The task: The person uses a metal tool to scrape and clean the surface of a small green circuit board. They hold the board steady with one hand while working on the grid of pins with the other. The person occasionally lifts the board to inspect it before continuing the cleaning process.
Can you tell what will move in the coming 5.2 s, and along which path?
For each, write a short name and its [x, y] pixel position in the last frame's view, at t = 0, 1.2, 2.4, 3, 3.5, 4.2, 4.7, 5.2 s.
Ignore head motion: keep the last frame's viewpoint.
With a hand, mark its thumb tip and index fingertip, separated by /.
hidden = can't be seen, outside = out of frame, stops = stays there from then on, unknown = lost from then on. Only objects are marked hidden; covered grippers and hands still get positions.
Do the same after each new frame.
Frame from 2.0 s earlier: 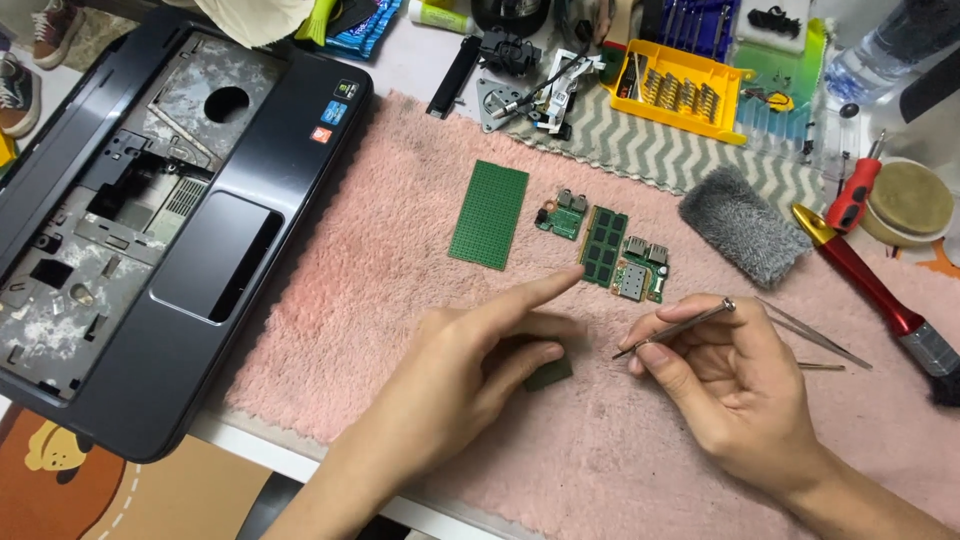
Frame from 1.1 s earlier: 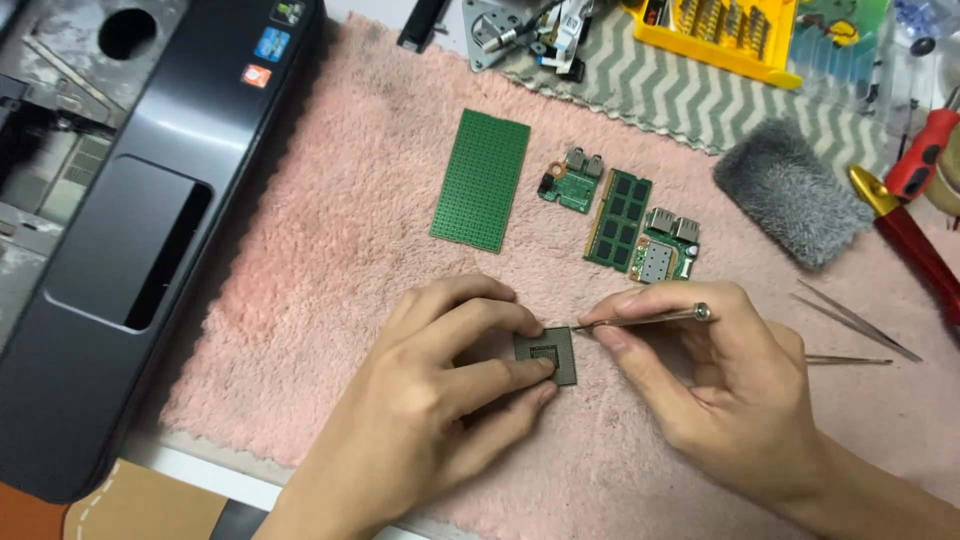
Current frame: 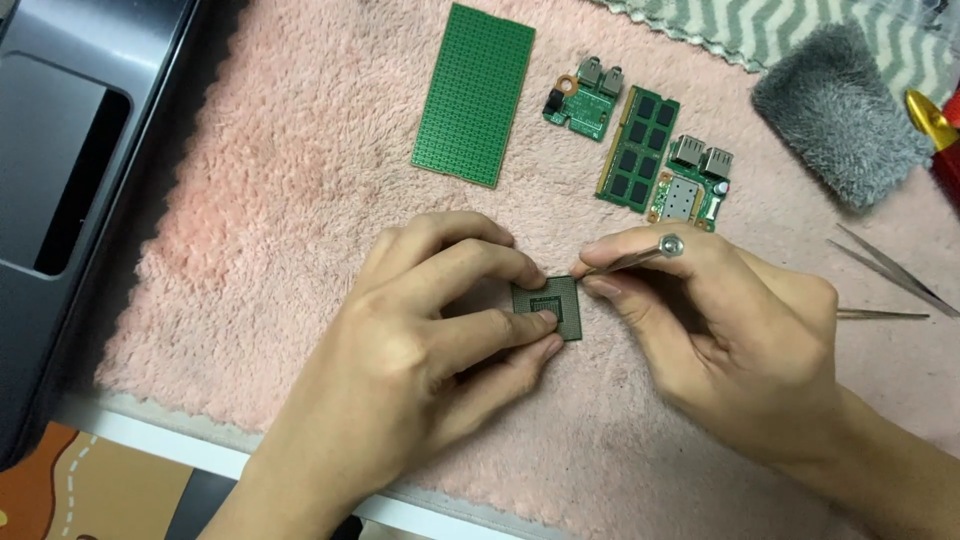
thin metal precision screwdriver: [626, 262] [644, 349] [624, 265] [627, 254] [629, 334] [643, 349] [634, 288] [628, 257]
left hand: [562, 347]/[549, 327] [560, 353]/[547, 337] [560, 357]/[545, 343] [561, 359]/[547, 341] [560, 356]/[534, 350] stops
right hand: [587, 275]/[604, 245] [600, 358]/[605, 338] [593, 277]/[599, 258] [592, 261]/[598, 249] [593, 334]/[595, 328] [593, 350]/[605, 332] [596, 286]/[599, 279] [594, 261]/[601, 253]

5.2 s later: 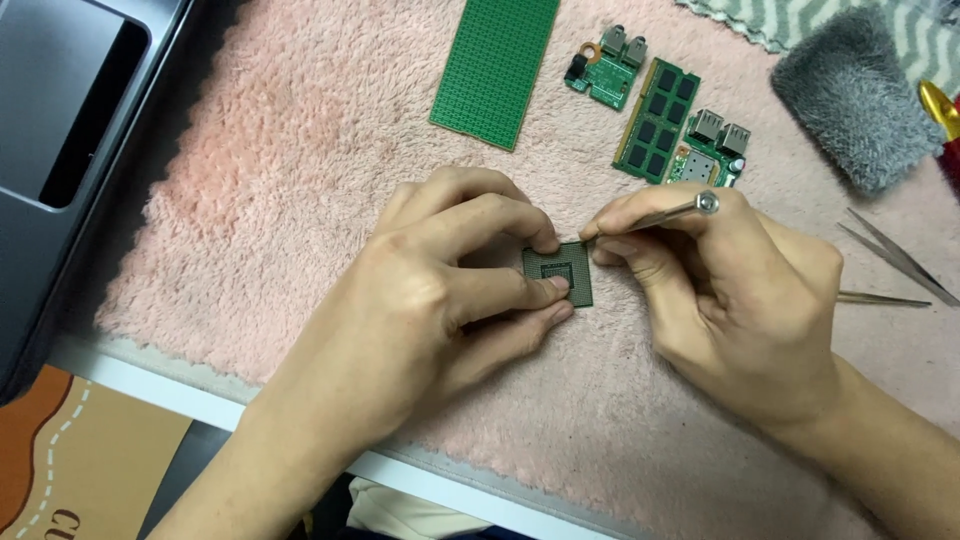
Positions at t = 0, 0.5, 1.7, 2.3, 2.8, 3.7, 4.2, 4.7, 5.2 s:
thin metal precision screwdriver: [646, 222] [647, 217] [654, 307] [651, 276] [646, 221] [647, 273] [653, 307] [650, 303] [640, 234]
right hand: [611, 226]/[619, 216] [609, 223]/[619, 214] [603, 308]/[616, 296] [610, 271]/[618, 264] [610, 222]/[617, 216] [601, 271]/[609, 260] [607, 303]/[614, 297] [608, 298]/[613, 292] [606, 240]/[613, 223]

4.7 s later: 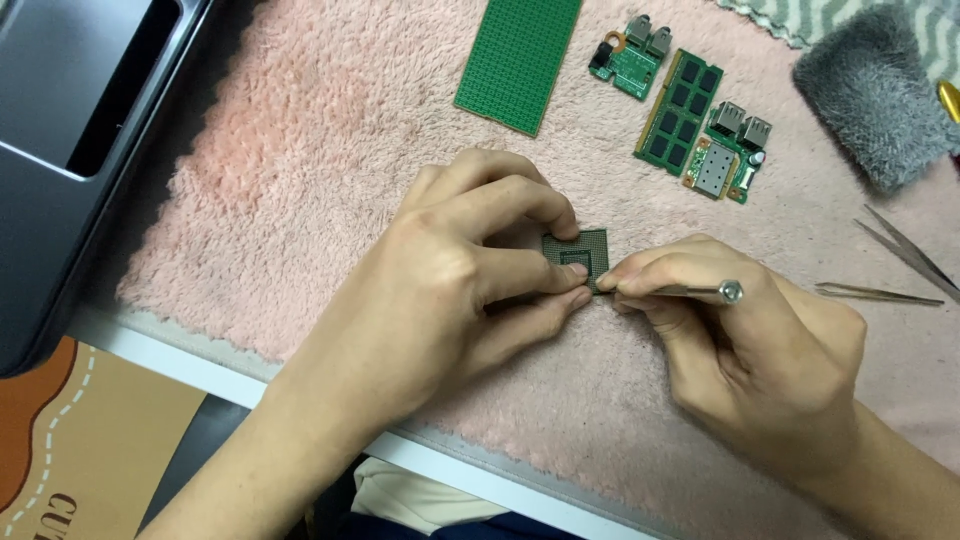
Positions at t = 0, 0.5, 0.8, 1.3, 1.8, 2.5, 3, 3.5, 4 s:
thin metal precision screwdriver: [669, 291] [660, 223] [654, 206] [644, 209] [651, 196] [645, 243] [641, 283] stops
right hand: [626, 286]/[632, 279] [625, 229]/[633, 211] [610, 237]/[684, 133] [611, 243]/[685, 164] [614, 230]/[697, 142] [620, 272]/[694, 205] [623, 300]/[690, 261] [624, 303]/[688, 271] [625, 307]/[689, 279]

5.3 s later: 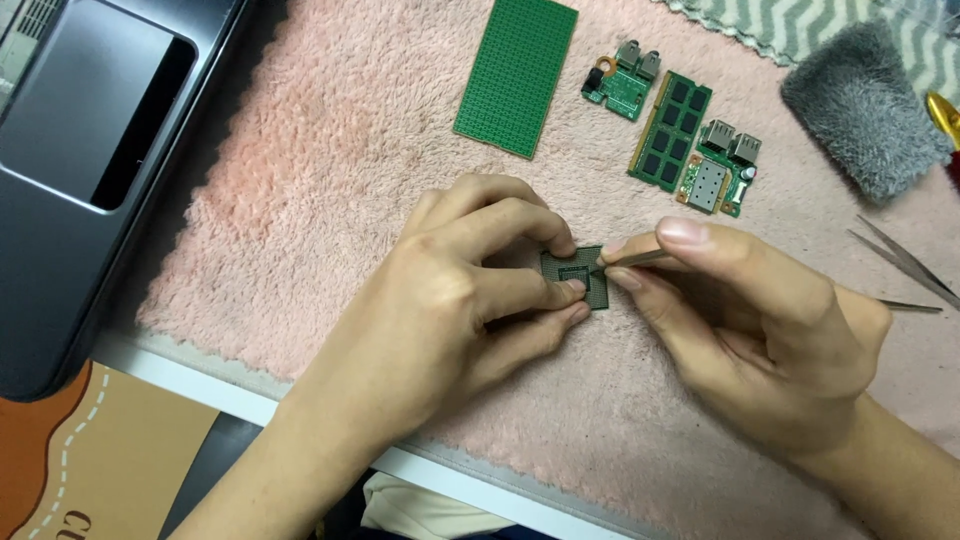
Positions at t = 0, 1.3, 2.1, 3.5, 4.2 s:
thin metal precision screwdriver: [638, 256] [653, 246] [662, 242] [653, 255] [649, 213]
right hand: [618, 276]/[690, 229] [630, 276]/[714, 210] [635, 262]/[735, 202] [628, 282]/[707, 233] [622, 246]/[709, 181]

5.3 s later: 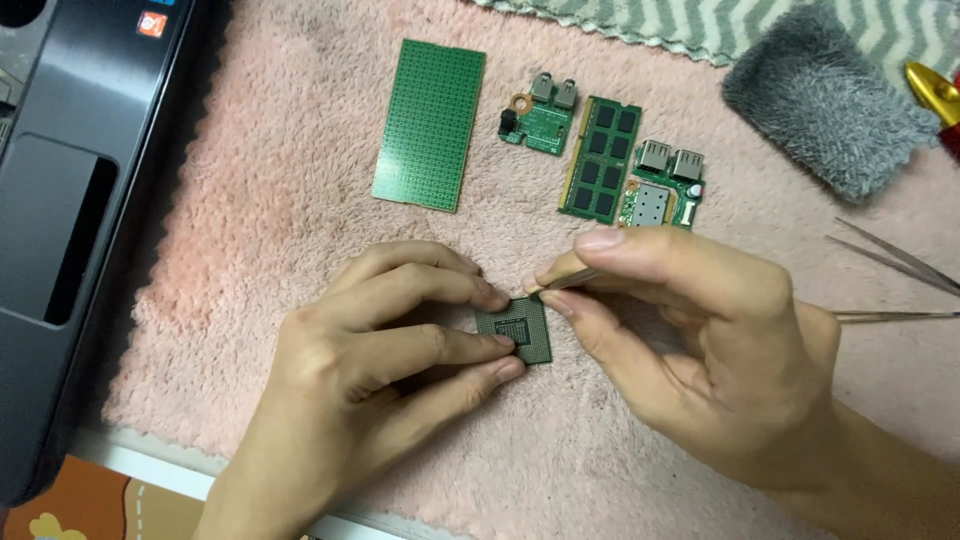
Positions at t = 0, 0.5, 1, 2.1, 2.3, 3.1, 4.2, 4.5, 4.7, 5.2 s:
small square green processor chip: [513, 332] [501, 334] [493, 337] stops
thin metal precision screwdriver: [566, 279] [575, 271] [567, 270] [558, 295] [563, 319] [570, 287] [563, 277] [559, 277] [560, 277] [570, 310]
left hand: [519, 371]/[506, 354] [512, 376]/[499, 356] [506, 377]/[496, 356] [503, 377]/[498, 356] [501, 377]/[496, 356] [502, 382]/[493, 361] [501, 378]/[497, 361] [499, 379]/[491, 366] stops
right hand: [556, 316]/[622, 230] [558, 314]/[598, 222] [561, 310]/[600, 215] [549, 318]/[590, 243] [567, 361]/[580, 276] [564, 325]/[592, 254] [555, 306]/[604, 234] [555, 311]/[597, 233] [551, 303]/[604, 234] [559, 339]/[588, 273]

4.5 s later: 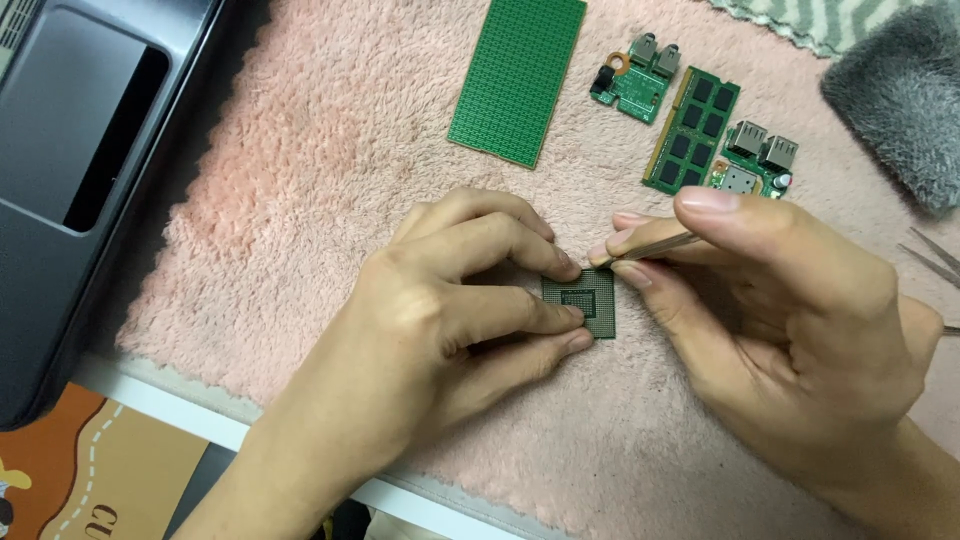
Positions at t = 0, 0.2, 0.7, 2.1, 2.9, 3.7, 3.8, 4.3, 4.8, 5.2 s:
small square green processor chip: [578, 303] [578, 303] [576, 304] [577, 303] [587, 304] [588, 301] [589, 302] [616, 319] [678, 407] [683, 422]
thin metal precision screwdriver: [651, 247] [653, 247] [661, 283] [673, 243] [762, 234] [760, 228] [760, 226] [791, 213] [790, 212] [780, 216]
left hand: [590, 344]/[575, 331] [592, 344]/[577, 330] [592, 344]/[572, 330] [592, 343]/[580, 329] [589, 349]/[582, 335] [609, 348]/[594, 255] [608, 354]/[584, 266] [624, 351]/[609, 248] [698, 434]/[690, 338] [704, 451]/[693, 348]
right hand: [631, 285]/[717, 202] [629, 276]/[727, 203] [633, 314]/[702, 243] [638, 267]/[756, 193] [682, 272]/[878, 146] [677, 269]/[823, 137] [679, 265]/[819, 139] [719, 252]/[780, 193] [725, 249]/[778, 199] [718, 249]/[766, 202]

